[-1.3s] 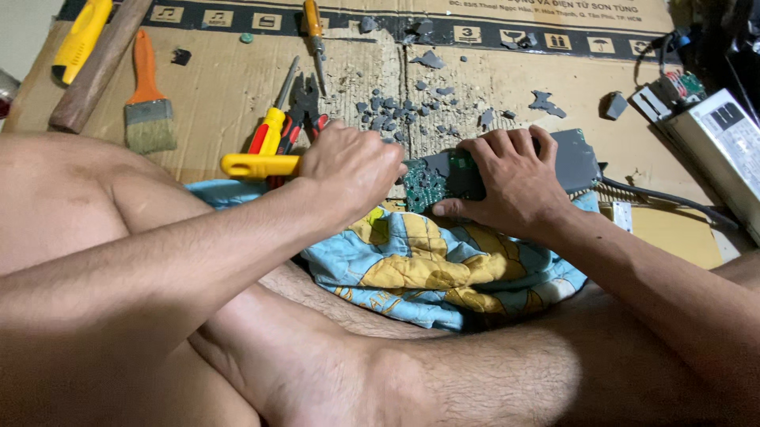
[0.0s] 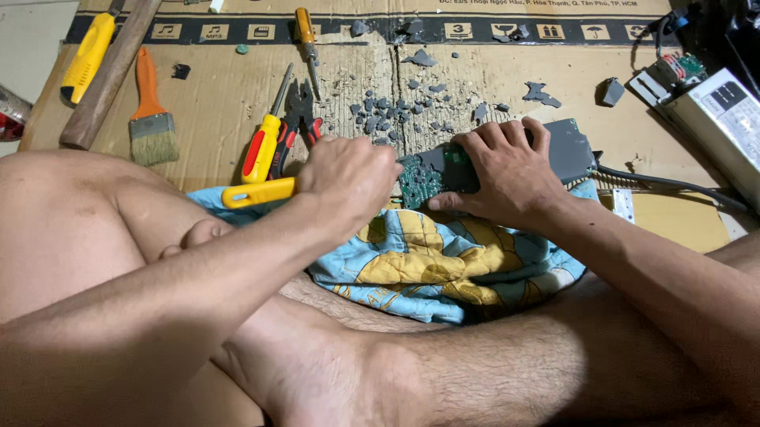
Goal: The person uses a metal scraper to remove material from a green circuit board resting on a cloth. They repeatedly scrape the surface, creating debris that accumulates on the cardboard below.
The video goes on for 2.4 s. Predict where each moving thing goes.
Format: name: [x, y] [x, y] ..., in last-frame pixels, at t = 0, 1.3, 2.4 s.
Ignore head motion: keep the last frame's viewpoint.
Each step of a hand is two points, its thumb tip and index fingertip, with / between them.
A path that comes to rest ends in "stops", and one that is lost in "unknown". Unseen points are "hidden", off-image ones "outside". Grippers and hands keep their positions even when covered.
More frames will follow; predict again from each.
left hand: [378, 179]/[371, 184] [391, 187]/[377, 193] [386, 173]/[369, 184]

